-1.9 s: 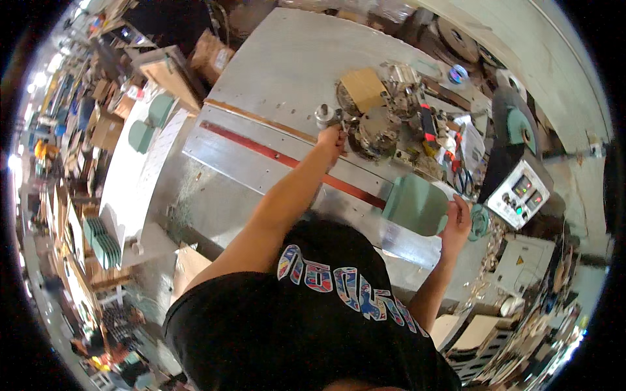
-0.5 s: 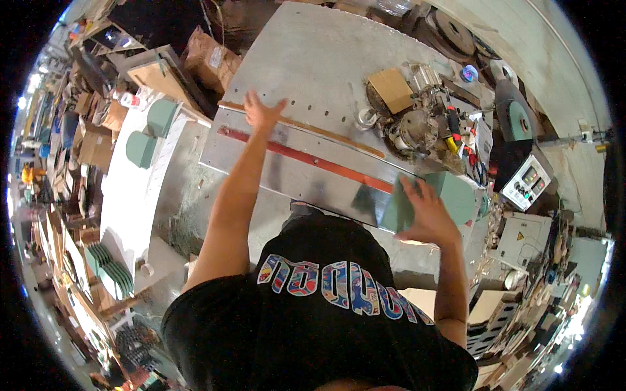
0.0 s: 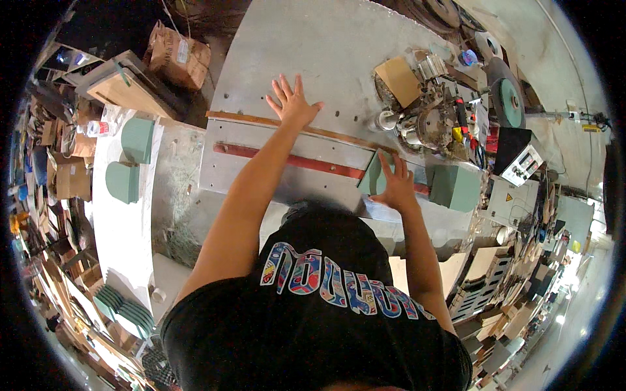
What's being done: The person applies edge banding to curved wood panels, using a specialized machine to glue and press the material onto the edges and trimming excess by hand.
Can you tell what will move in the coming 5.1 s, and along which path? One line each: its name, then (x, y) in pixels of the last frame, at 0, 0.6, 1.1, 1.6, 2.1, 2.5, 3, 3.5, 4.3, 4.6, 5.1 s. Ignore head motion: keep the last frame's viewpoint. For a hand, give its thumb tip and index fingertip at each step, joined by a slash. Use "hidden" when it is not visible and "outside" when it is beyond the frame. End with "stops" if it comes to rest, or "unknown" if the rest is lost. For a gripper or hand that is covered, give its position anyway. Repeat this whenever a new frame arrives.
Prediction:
green arch-shaped wood panel: (379, 175) (381, 172) (378, 167) (375, 165) (374, 165) (373, 164) (371, 162) (373, 163) (375, 164) (379, 166) (385, 171)
left hand: (324, 107)/(295, 74) (330, 104)/(302, 73) (314, 106)/(296, 73) (313, 106)/(294, 70) (314, 103)/(294, 72) (312, 104)/(291, 72) (292, 101)/(282, 76) (242, 78)/(214, 71) (304, 120)/(301, 91) (303, 120)/(297, 92) (293, 113)/(289, 95)
right hand: (372, 200)/(382, 154) (373, 196)/(386, 151) (370, 191)/(382, 148) (368, 190)/(382, 148) (365, 190)/(380, 150) (364, 188)/(379, 149) (363, 187)/(380, 146) (365, 188)/(381, 148) (365, 188)/(380, 148) (368, 191)/(391, 155) (384, 198)/(411, 183)

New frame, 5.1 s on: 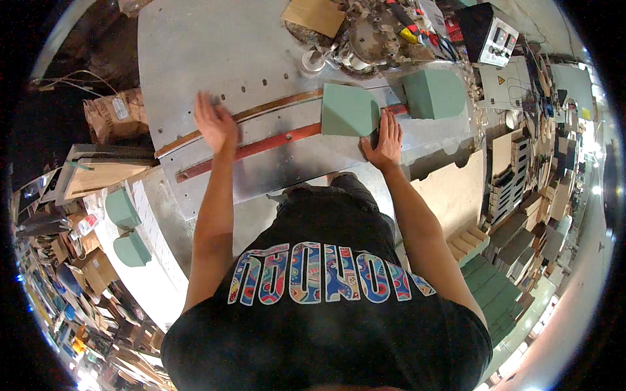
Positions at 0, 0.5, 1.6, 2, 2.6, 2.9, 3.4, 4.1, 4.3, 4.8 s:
green arch-shaped wood panel: (349, 110) (349, 110) (346, 109) (346, 113) (350, 106) (336, 101) (311, 103) (285, 103) (281, 102) (276, 92)
left hand: (228, 104)/(215, 90) (199, 116)/(175, 106) (330, 138)/(330, 112) (310, 144)/(281, 116) (344, 137)/(317, 92) (325, 124)/(302, 96) (286, 108)/(280, 83) (256, 124)/(267, 82) (254, 127)/(264, 79) (258, 123)/(250, 79)
right hand: (363, 138)/(384, 110) (368, 139)/(383, 111) (382, 138)/(388, 120) (356, 140)/(370, 105) (355, 133)/(373, 102) (346, 130)/(359, 96) (325, 130)/(335, 94) (306, 124)/(317, 91) (305, 120)/(325, 86) (310, 103)/(328, 80)

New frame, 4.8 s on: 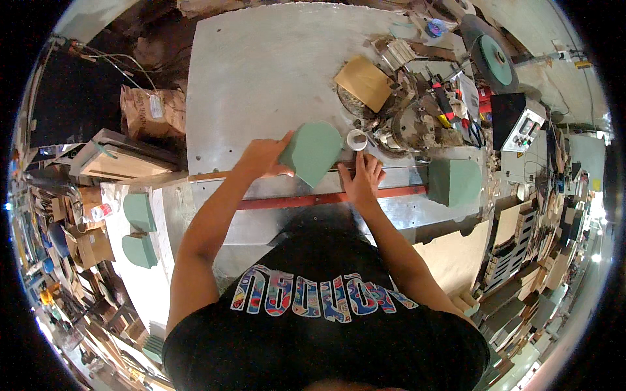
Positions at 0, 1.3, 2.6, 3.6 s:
green arch-shaped wood panel: (312, 152) (294, 110) (302, 180) (220, 122)
left hand: (290, 177)/(290, 132) (297, 131)/(275, 123) (276, 178)/(271, 170) (205, 124)/(203, 122)
right hand: (340, 168)/(361, 148) (310, 96)/(329, 84) (353, 176)/(348, 168) (377, 200)/(381, 182)

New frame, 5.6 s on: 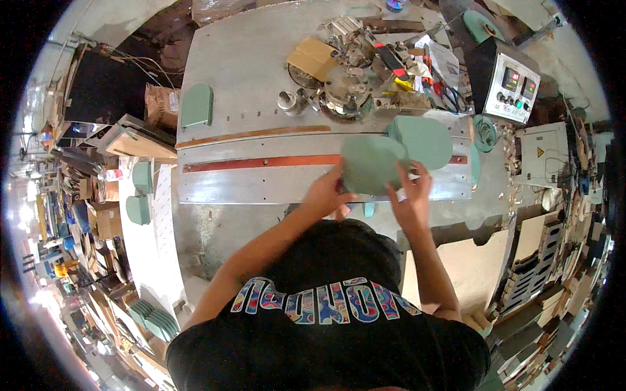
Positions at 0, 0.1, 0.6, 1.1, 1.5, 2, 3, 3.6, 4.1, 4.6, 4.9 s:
green arch-shaped wood panel: (374, 164) (350, 165) (331, 144) (307, 138) (289, 140) (271, 137) (264, 117) (264, 98) (245, 90) (190, 104) (215, 127)
left hand: (356, 195)/(343, 157) (334, 193)/(319, 156) (319, 166)/(308, 132) (292, 147)/(282, 128) (272, 143)/(273, 123) (253, 151)/(267, 118) (256, 148)/(253, 109) (268, 134)/(249, 108) (258, 111)/(240, 107) (195, 111)/(199, 106) (219, 129)/(223, 125)
right hand: (391, 186)/(398, 163) (362, 189)/(370, 163) (332, 173)/(350, 144) (315, 167)/(327, 137) (300, 168)/(310, 139) (291, 164)/(297, 138) (297, 143)/(316, 124) (247, 136)/(266, 105) (258, 82)/(284, 73) (221, 76)/(220, 82) (258, 90)/(262, 96)

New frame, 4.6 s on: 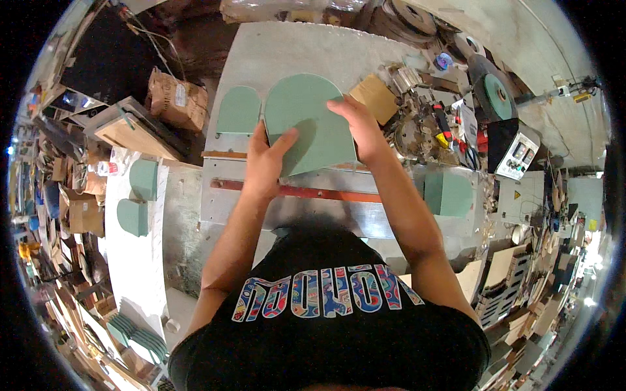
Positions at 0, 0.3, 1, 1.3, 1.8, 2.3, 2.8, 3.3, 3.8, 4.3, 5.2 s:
green arch-shaped wood panel: (309, 124) (327, 161) (251, 138) (246, 129) (244, 118) stops
green arch-shaped wood panel: (456, 195) (456, 195) (456, 195) (456, 195) (456, 195) (456, 195) (456, 195) (451, 196) (400, 203) (377, 188) (355, 175)
left hand: (295, 130)/(290, 123) (318, 159)/(310, 152) (245, 163)/(242, 154) (240, 152)/(238, 146) (240, 144)/(239, 143) (238, 146)/(238, 144) (286, 175)/(280, 162) (419, 217)/(416, 193) (379, 225)/(376, 185) (356, 206)/(354, 169) (335, 170)/(332, 146)
right hand: (332, 102)/(320, 104) (363, 130)/(355, 133) (290, 145)/(295, 129) (276, 134)/(279, 127) (273, 126)/(274, 119) (277, 129)/(284, 122) (353, 195)/(355, 187) (457, 198)/(465, 184) (411, 216)/(419, 197) (371, 210)/(391, 184) (349, 201)/(369, 173)

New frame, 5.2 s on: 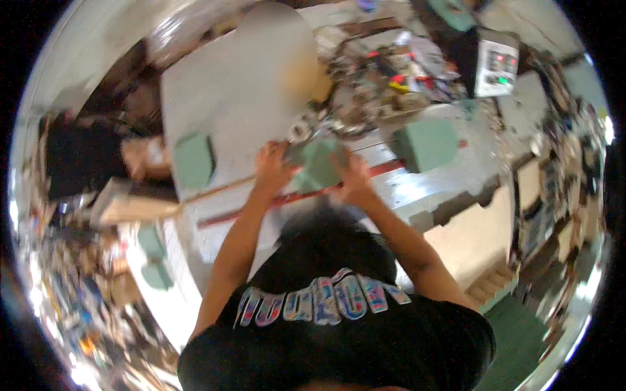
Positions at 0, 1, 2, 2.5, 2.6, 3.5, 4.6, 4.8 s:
green arch-shaped wood panel: (318, 163) (281, 168) (270, 148) (266, 138) (258, 133) (206, 164) (207, 209) (200, 211)
left hand: (299, 167)/(285, 146) (254, 188)/(256, 146) (267, 178)/(246, 141) (272, 161)/(241, 144) (269, 157)/(241, 144) (217, 185)/(200, 171) (204, 225)/(209, 196) (195, 219)/(214, 198)
right hand: (326, 190)/(331, 154) (295, 186)/(301, 148) (296, 162)/(308, 144) (275, 176)/(283, 152) (257, 177)/(260, 152) (228, 140)/(236, 125) (218, 223)/(221, 199) (216, 213)/(219, 190)

